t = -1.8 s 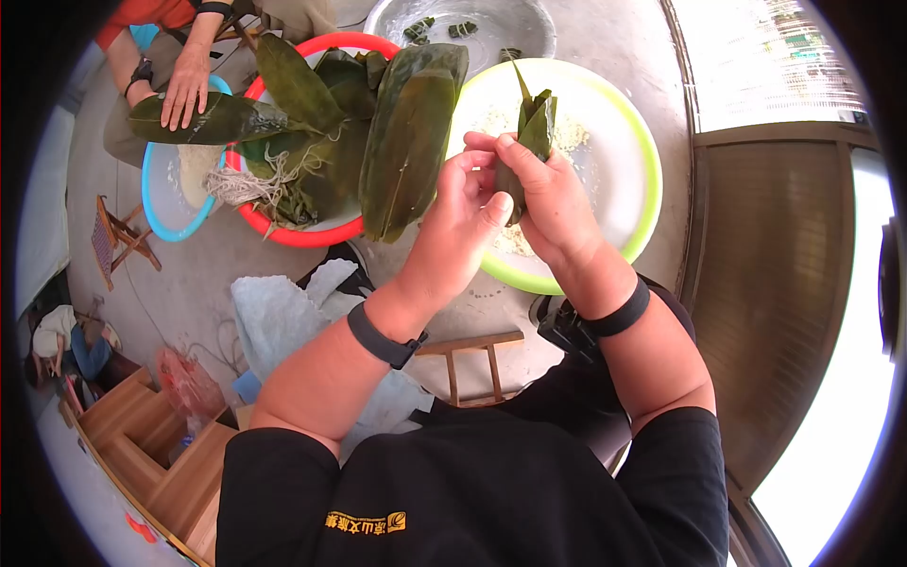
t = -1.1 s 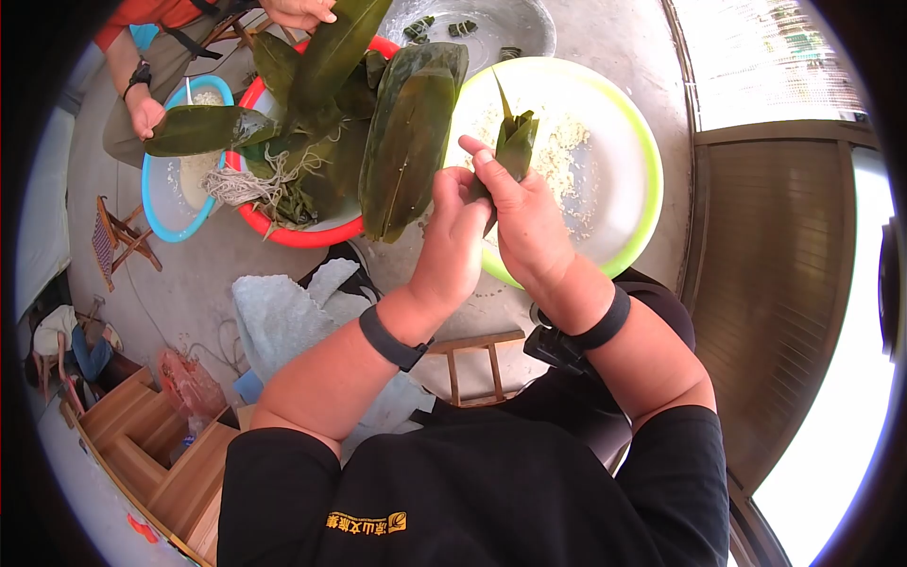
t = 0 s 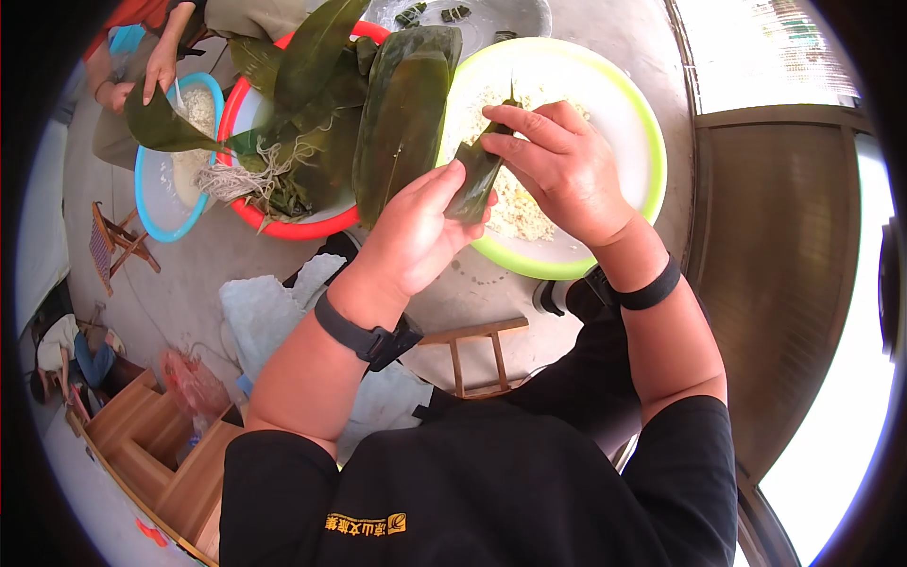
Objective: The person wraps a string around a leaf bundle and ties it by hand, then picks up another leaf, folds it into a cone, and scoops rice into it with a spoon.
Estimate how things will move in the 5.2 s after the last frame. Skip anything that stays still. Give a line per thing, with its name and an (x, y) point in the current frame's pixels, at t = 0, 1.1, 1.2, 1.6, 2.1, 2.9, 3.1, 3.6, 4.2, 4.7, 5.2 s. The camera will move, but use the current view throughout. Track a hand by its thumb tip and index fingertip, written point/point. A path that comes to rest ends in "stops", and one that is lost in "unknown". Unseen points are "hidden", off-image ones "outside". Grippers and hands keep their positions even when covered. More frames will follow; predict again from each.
green leaf-wrapped rice bundle: (478, 173) (458, 162) (456, 161) (458, 158) (475, 192) (423, 182) (329, 158) (198, 185) (166, 187) (170, 187) (184, 200)
left hand: (454, 159)/(483, 164) (434, 142)/(464, 142) (430, 140)/(460, 140) (439, 142)/(460, 135) (472, 162)/(482, 148) (406, 175)/(417, 185) (304, 156)/(333, 163) (181, 192)/(213, 185) (156, 193)/(180, 186) (159, 194)/(183, 186) (167, 205)/(191, 197)
right hand: (519, 156)/(496, 138) (481, 160)/(469, 160) (484, 157)/(466, 156) (486, 157)/(470, 156) (470, 155)/(465, 155) (457, 148)/(443, 136) (423, 209)/(418, 200) (264, 216)/(258, 205) (216, 194)/(214, 182) (218, 206)/(220, 198) (276, 259)/(268, 255)

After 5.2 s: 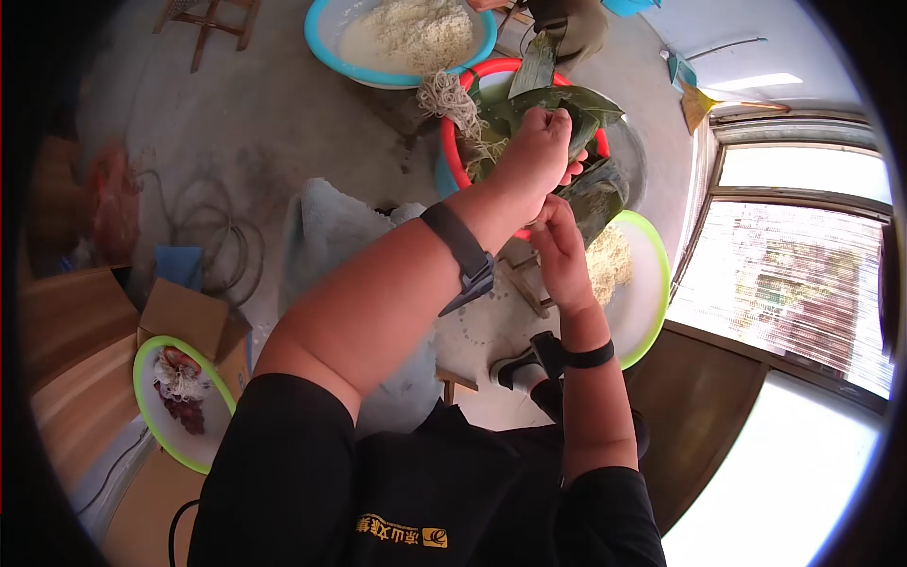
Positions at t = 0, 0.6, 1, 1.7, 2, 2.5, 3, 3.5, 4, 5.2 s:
green leaf-wrapped rice bundle: (577, 130) (528, 103) (513, 89) (504, 79) (497, 76) (493, 76) (489, 73) (485, 70) (494, 70) (522, 79)
length of white string: (496, 167) (578, 203) (528, 191) (491, 162) (532, 128) (569, 102) (619, 129) (580, 157) (501, 135) (573, 151)
left hand: (565, 110)/(569, 130) (514, 78)/(533, 95) (496, 66)/(520, 83) (485, 58)/(509, 72) (482, 59)/(505, 70) (479, 57)/(500, 71) (468, 58)/(488, 68) (467, 54)/(488, 66) (476, 54)/(496, 67) (511, 60)/(523, 71)
right hand: (537, 223)/(536, 215) (661, 249)/(660, 247) (561, 200)/(552, 192) (502, 146)/(501, 145) (566, 101)/(560, 105) (626, 77)/(615, 81) (675, 78)/(658, 78) (581, 89)/(572, 91) (509, 135)/(506, 117) (608, 128)/(601, 127)

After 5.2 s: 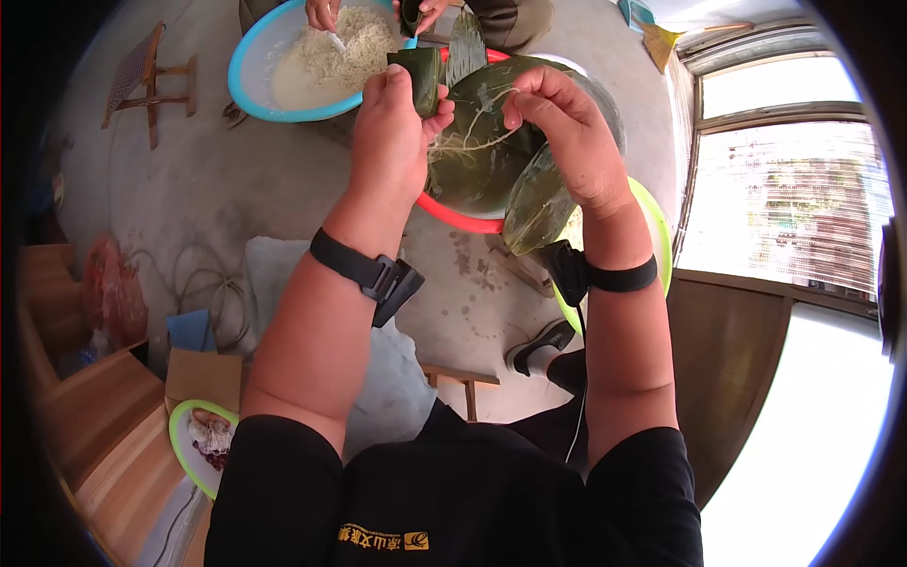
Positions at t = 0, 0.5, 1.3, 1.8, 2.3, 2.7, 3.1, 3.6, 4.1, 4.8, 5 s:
green leaf-wrapped rice bundle: (418, 79) (542, 161) (535, 149) (607, 211) (636, 213) (636, 217) (639, 225) (640, 226) (634, 223) (633, 221) (643, 243)
length of white string: (489, 139) (558, 193) (557, 251) (631, 252) (623, 250) (642, 243) (650, 241) (639, 235) (638, 227) (631, 226) (628, 246)
left hand: (396, 65)/(419, 69) (535, 137)/(549, 151) (528, 129)/(545, 134) (611, 188)/(614, 200) (639, 193)/(643, 205) (636, 207)/(638, 200) (638, 229)/(642, 213) (637, 233)/(642, 215) (644, 235)/(629, 214) (638, 222)/(631, 207) (640, 247)/(639, 236)
right hand: (520, 100)/(513, 101) (596, 170)/(586, 167) (611, 240)/(610, 241) (669, 272)/(668, 270) (633, 246)/(620, 233) (660, 248)/(649, 249) (666, 249)/(658, 237) (643, 249)/(638, 228) (640, 248)/(641, 228) (636, 246)/(638, 240) (629, 248)/(624, 244)

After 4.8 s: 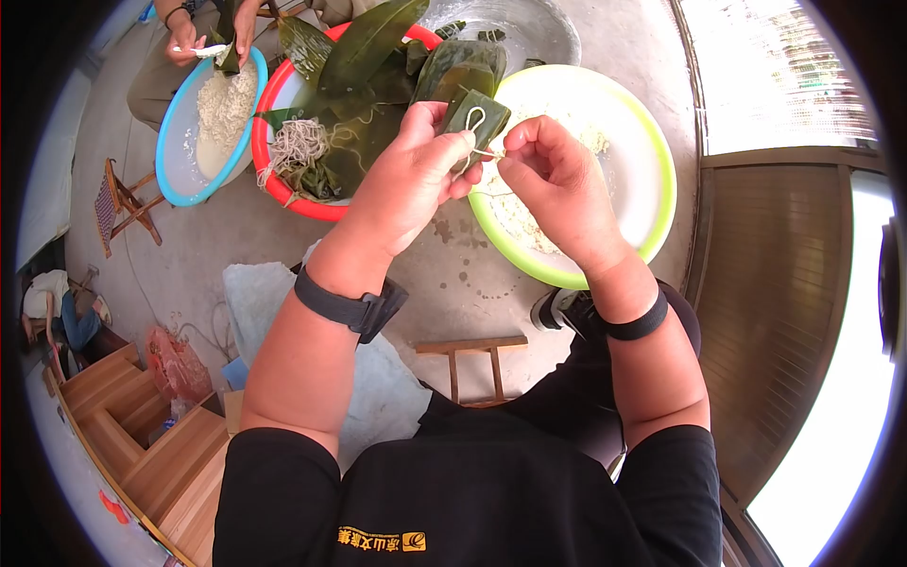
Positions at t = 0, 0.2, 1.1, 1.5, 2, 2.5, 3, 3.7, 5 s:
green leaf-wrapped rice bundle: (472, 130) (488, 158) (450, 165) (449, 163) (462, 235) (446, 203) (437, 157) (452, 247) (433, 146)
length of white string: (475, 139) (483, 169) (453, 172) (450, 169) (476, 238) (460, 206) (443, 158) (463, 249) (437, 154)
left hand: (466, 131)/(471, 111) (471, 170)/(486, 148) (443, 180)/(433, 149) (435, 174)/(436, 145) (446, 245)/(469, 224) (445, 213)/(445, 182) (419, 158)/(428, 132) (431, 252)/(445, 227) (402, 137)/(419, 126)
right hand: (503, 162)/(505, 151) (506, 167)/(499, 164) (481, 194)/(472, 186) (475, 187)/(472, 189) (491, 203)/(496, 205) (469, 198)/(471, 197) (468, 186)/(446, 181) (464, 226)/(472, 225) (456, 190)/(444, 193)

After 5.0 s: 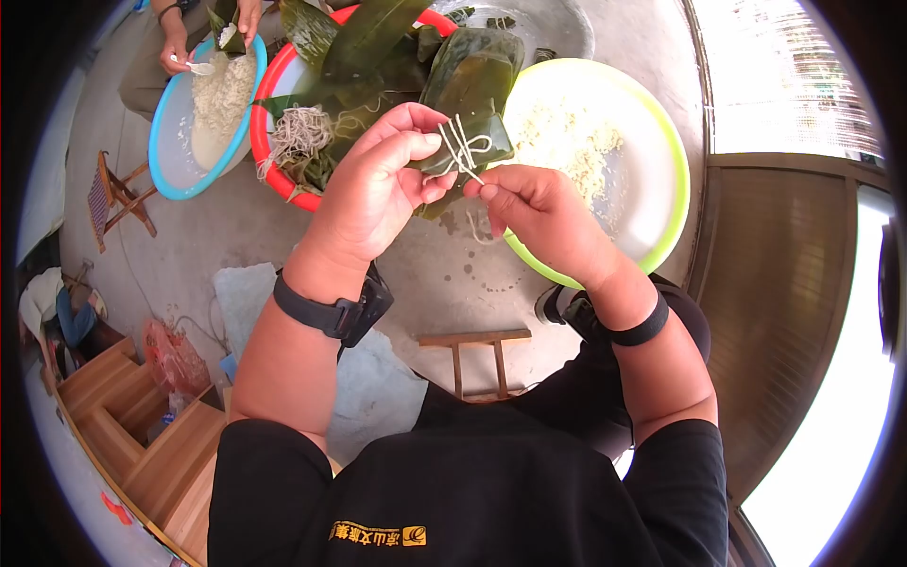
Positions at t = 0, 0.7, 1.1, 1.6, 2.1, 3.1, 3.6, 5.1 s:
green leaf-wrapped rice bundle: (463, 147) (463, 185) (471, 160) (473, 161) (478, 153) (495, 135) (498, 134) (522, 155)
length of white string: (462, 153) (475, 183) (479, 159) (479, 158) (479, 154) (482, 144) (486, 140) (521, 158)
left hand: (430, 136)/(447, 124) (464, 196)/(465, 164) (459, 159)/(467, 143) (483, 160)/(471, 140) (487, 163)/(475, 135) (501, 152)/(487, 121) (510, 149)/(493, 114) (531, 173)/(523, 144)
right hand: (483, 194)/(468, 195) (489, 195)/(489, 197) (508, 163)/(504, 167) (508, 170)/(507, 164) (515, 169)/(516, 153) (523, 177)/(516, 162) (534, 178)/(531, 165) (559, 152)/(566, 127)

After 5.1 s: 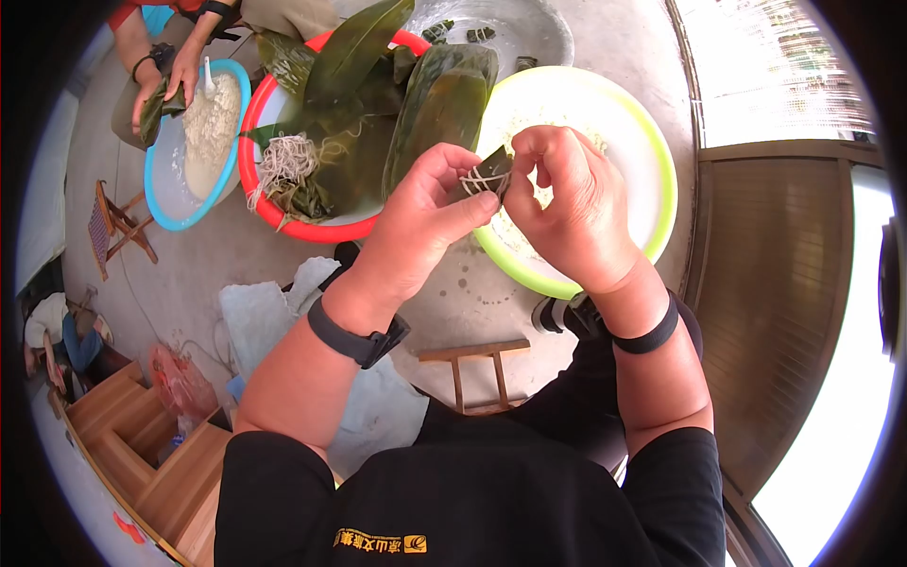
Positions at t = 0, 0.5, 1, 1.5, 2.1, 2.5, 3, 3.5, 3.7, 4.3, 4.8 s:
green leaf-wrapped rice bundle: (485, 177) (481, 178) (483, 179) (479, 175) (485, 185) (522, 144) (519, 147) (526, 155) (510, 171) (520, 165) (515, 164)
length of white string: (483, 180) (485, 188) (488, 187) (483, 185) (491, 186) (526, 145) (520, 151) (524, 158) (506, 171) (517, 162) (509, 165)
left hand: (494, 195)/(487, 165) (479, 174)/(479, 161) (481, 176)/(482, 164) (476, 174)/(477, 155) (441, 140)/(479, 153) (458, 153)/(478, 174) (477, 186)/(472, 185) (439, 162)/(435, 171) (426, 140)/(427, 146) (415, 128)/(430, 127) (484, 168)/(489, 155)
right hand: (522, 170)/(523, 146) (513, 184)/(514, 164) (522, 183)/(517, 156) (512, 181)/(508, 150) (518, 176)/(517, 132) (558, 143)/(561, 112) (555, 147)/(561, 119) (556, 155)/(567, 128) (540, 170)/(550, 142) (553, 162)/(564, 139) (546, 158)/(547, 125)

